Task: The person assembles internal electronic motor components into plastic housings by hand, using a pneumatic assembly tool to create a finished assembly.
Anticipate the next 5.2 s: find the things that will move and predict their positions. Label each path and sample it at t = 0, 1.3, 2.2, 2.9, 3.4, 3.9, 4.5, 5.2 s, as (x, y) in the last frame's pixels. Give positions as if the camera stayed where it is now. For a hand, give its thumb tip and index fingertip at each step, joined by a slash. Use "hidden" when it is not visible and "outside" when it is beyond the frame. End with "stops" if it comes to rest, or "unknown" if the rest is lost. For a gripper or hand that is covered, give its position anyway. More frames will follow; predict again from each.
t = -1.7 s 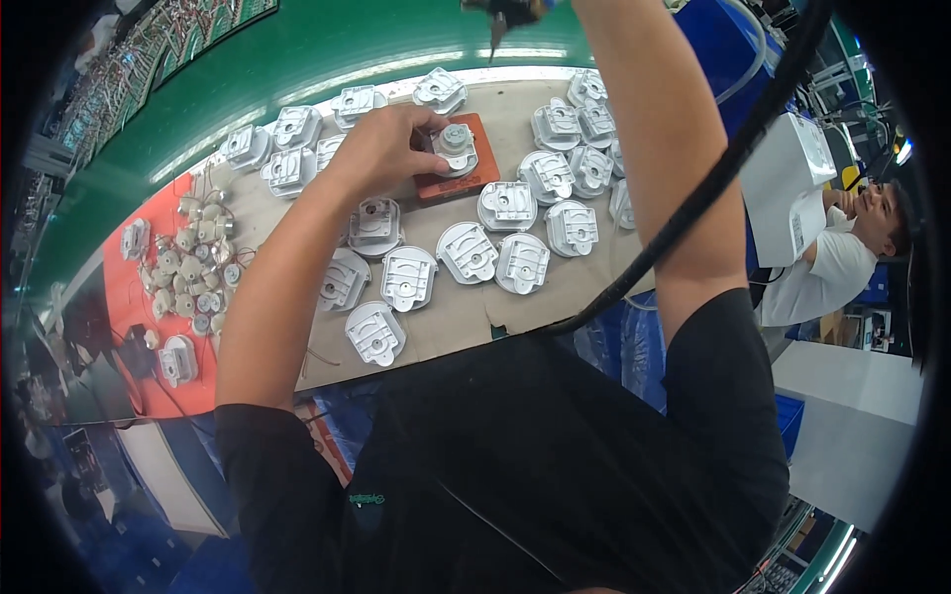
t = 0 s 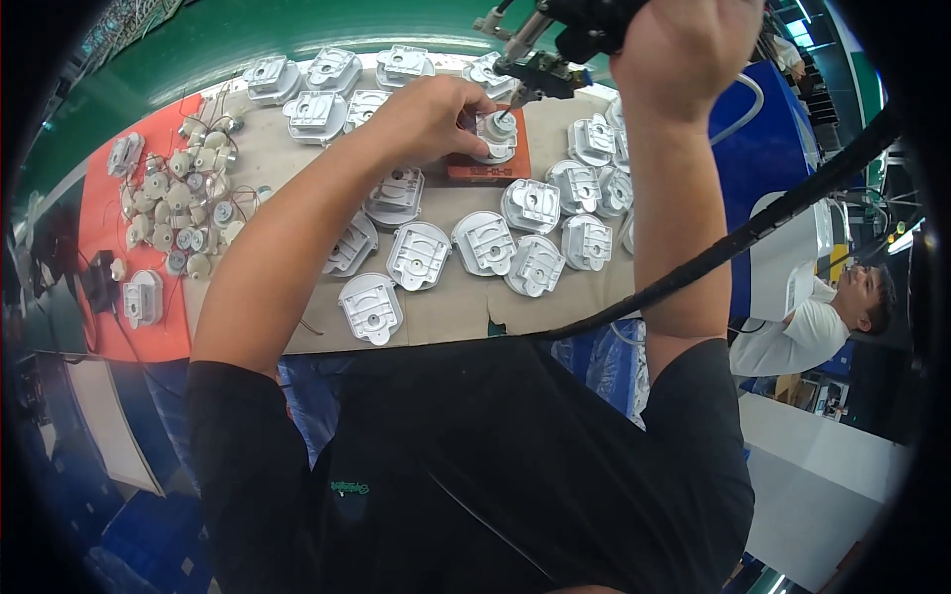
pneumatic screwdriver: (544, 71) outside hidden hidden outside stops
white housing with motor fitted: (498, 135) (511, 126) (213, 423) (223, 381) (221, 374) (219, 368) hidden hidden
white plastic housing: (487, 74) (487, 74) (530, 62) (598, 69) (578, 110) (501, 138) stops
small wired motor: hidden hidden hidden hidden hidden hidden (266, 197) (119, 129)
left hand: (481, 152)/(483, 113) (484, 145)/(484, 107) (234, 419)/(219, 423) (234, 364)/(240, 383) (237, 418)/(234, 428) (181, 429)/(182, 431) (279, 204)/(268, 180) (98, 152)/(112, 99)

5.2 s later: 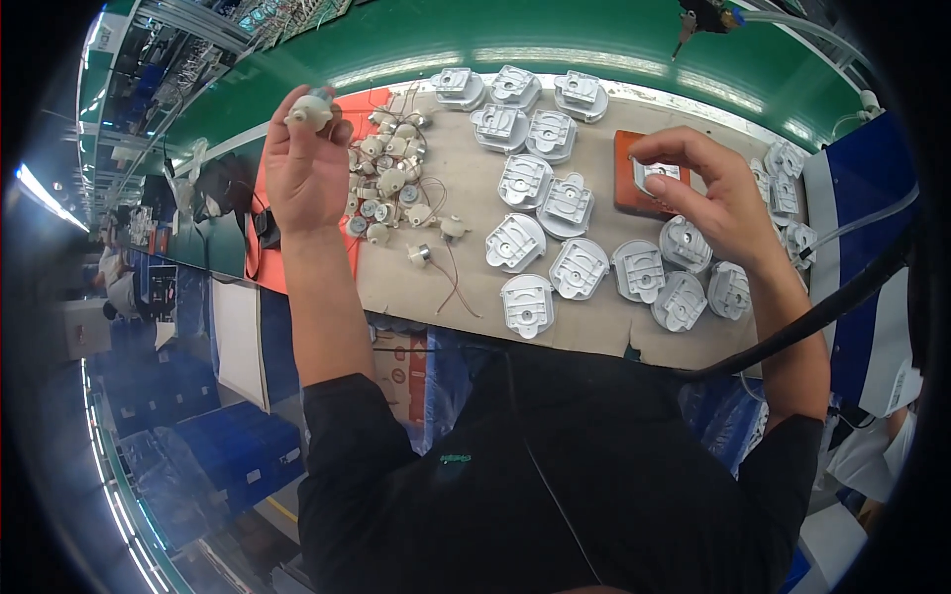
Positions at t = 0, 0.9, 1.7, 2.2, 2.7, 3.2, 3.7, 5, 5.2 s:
pneumatic screwdriver: (706, 15) (706, 15) (706, 15) (706, 15) (733, 94) (709, 134) (710, 141) (695, 108) (763, 52)
small wired motor: (311, 111) (675, 144) (660, 157) stops
left hand: (290, 127)/(301, 86) (629, 179)/(629, 124) (641, 173)/(637, 146) (637, 175)/(641, 147) (637, 173)/(643, 142) stops
right hand: (652, 185)/(643, 153) (675, 151)/(680, 129) (667, 164)/(663, 137) unknown

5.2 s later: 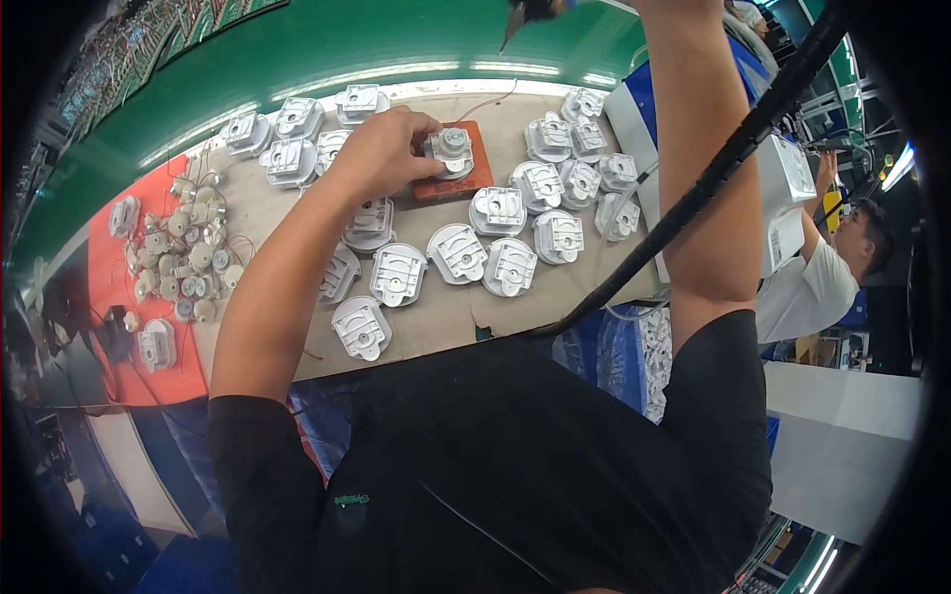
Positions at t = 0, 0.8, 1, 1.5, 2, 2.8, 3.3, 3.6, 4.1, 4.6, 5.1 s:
pneumatic screwdriver: (535, 7) hidden hidden hidden outside outside outside outside outside hidden hidden
white plastic housing: (450, 154) (158, 387) (207, 458) (258, 419) hidden hidden hidden hidden hidden hidden hidden
small wired motor: (453, 143) (227, 431) (207, 473) (269, 422) hidden hidden hidden hidden hidden hidden hidden
white plastic housing: (550, 137) (558, 124) (584, 120) (569, 105) (525, 116) (450, 155) (444, 153) (458, 162) stops
small wired motor: hidden (270, 285) (270, 285) (270, 285) (270, 285) (270, 285) (265, 278) (185, 215) (419, 161) (457, 147) (455, 143)
left hand: (438, 167)/(434, 132) (145, 361)/(114, 347) (216, 463)/(216, 474) (279, 407)/(282, 420) (274, 425)/(279, 429) (230, 304)/(215, 288) (270, 287)/(253, 272) (187, 209)/(184, 185) (401, 122)/(421, 150) (437, 87)/(443, 145) (450, 171)/(434, 138)

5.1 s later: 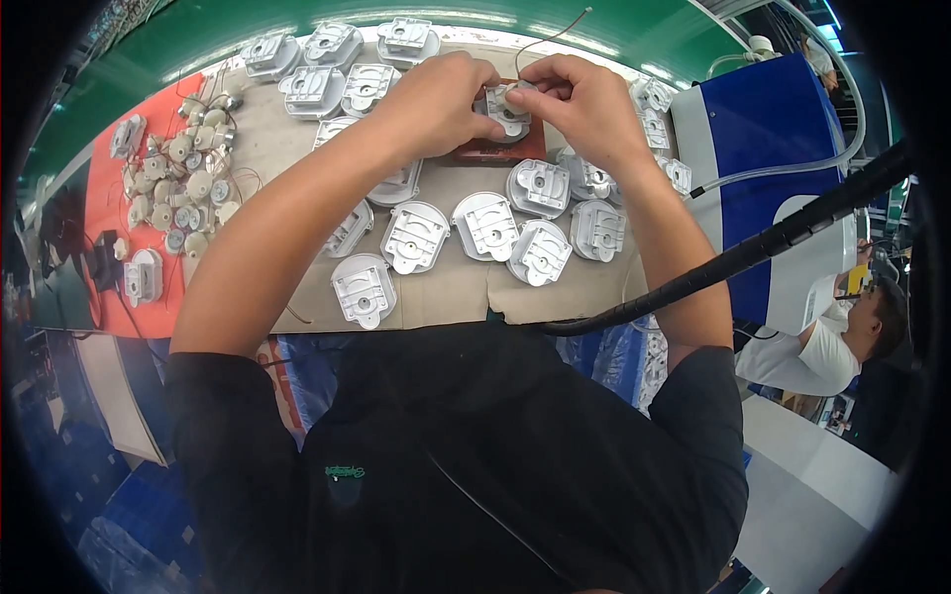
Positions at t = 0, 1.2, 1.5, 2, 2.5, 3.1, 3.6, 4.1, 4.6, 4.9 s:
pneumatic screwdriver: hidden hidden hidden hidden (585, 67) (588, 64) (587, 65) (589, 70) (574, 88) (526, 55)

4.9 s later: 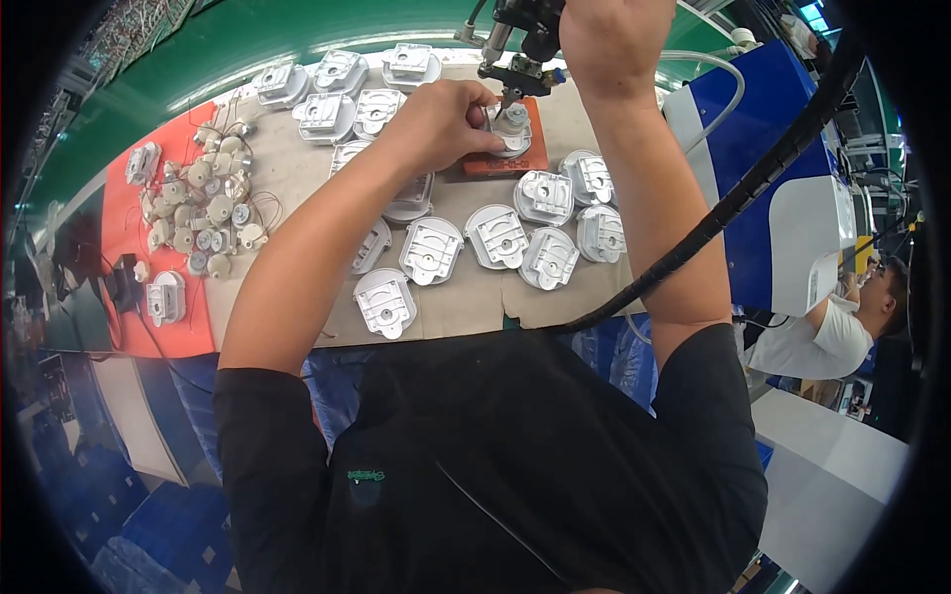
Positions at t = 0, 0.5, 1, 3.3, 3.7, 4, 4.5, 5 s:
pneumatic screwdriver: (523, 76) (526, 73) outside outside stops
white plastic housing: hidden hidden outside (516, 125) (515, 128) (506, 130) stops
small wired motor: hidden hidden hidden (260, 232) (260, 232) (260, 232) (253, 223) (365, 116)
left hand: (496, 148)/(488, 109) (495, 147)/(486, 109) (492, 148)/(489, 115) (283, 358)/(289, 357) (203, 389)/(206, 395) (258, 258)/(230, 232) (258, 240)/(246, 208) (366, 148)/(363, 95)

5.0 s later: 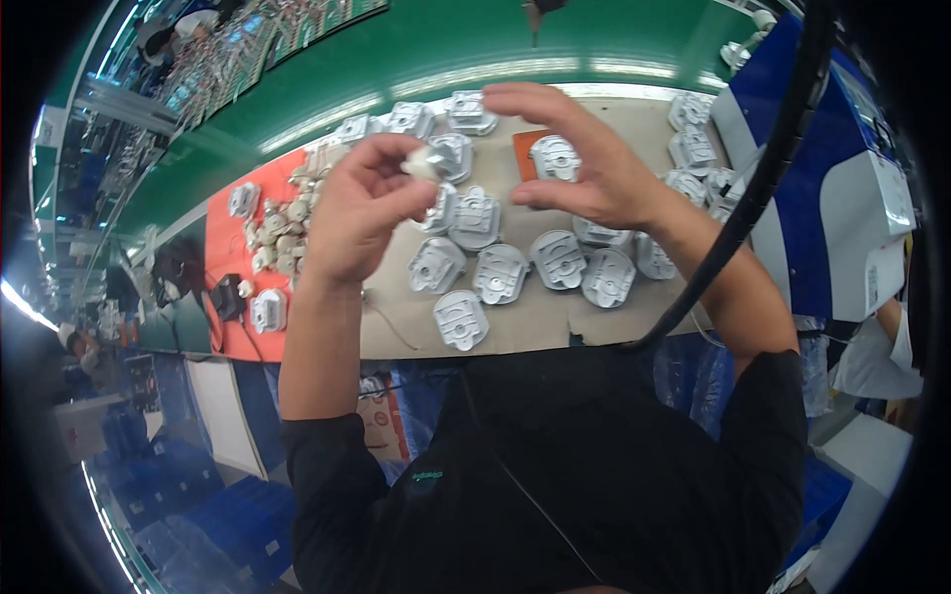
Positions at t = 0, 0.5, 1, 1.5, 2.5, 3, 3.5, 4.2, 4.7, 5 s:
pneumatic screwdriver: (541, 7) (541, 7) (541, 7) (541, 7) (587, 104) (590, 109) (564, 96) (545, 114) (591, 4) outside
small wired motor: (423, 163) (569, 142) (563, 147) (568, 149) (564, 147) (566, 145) (566, 147) (568, 147) (561, 147) (560, 146)
left hand: (428, 189)/(422, 145) (540, 179)/(540, 136) (550, 173)/(544, 146) (548, 175)/(546, 142) (543, 174)/(541, 139) (546, 170)/(544, 135) (545, 172)/(546, 139) (546, 174)/(546, 141) (543, 175)/(541, 141) (543, 174)/(535, 142)
right hand: (514, 177)/(494, 106) (584, 146)/(576, 123) (584, 151)/(562, 131) outside outside outside outside outside unknown

